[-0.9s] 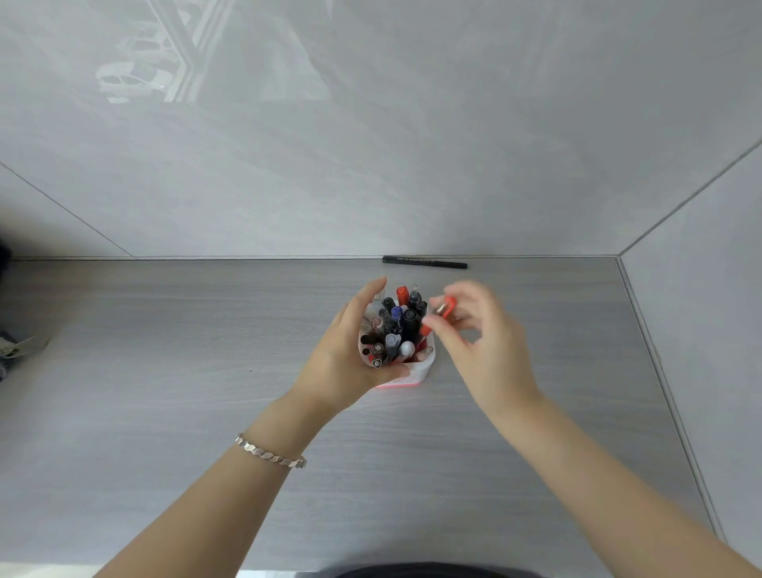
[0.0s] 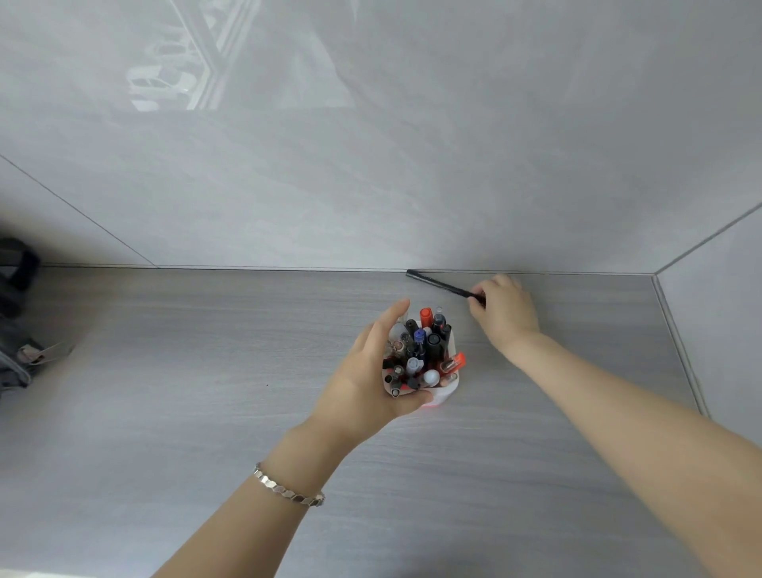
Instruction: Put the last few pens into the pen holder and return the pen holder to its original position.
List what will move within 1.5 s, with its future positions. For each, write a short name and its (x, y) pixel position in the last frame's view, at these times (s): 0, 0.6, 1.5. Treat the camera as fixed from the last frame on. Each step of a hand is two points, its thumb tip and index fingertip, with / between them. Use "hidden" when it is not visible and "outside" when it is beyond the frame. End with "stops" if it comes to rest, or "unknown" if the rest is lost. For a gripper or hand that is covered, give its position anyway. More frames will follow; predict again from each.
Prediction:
orange-red capped pen: (454, 364) (454, 364) (364, 332)
black pen: (446, 287) (502, 332) hidden
white and pink pen holder with pens: (423, 366) (425, 369) (342, 348)
left hand: (433, 394)/(416, 307) (434, 397)/(413, 305) (361, 369)/(315, 279)
right hand: (476, 294)/(477, 289) (512, 317)/(529, 300) (460, 368)/(440, 366)

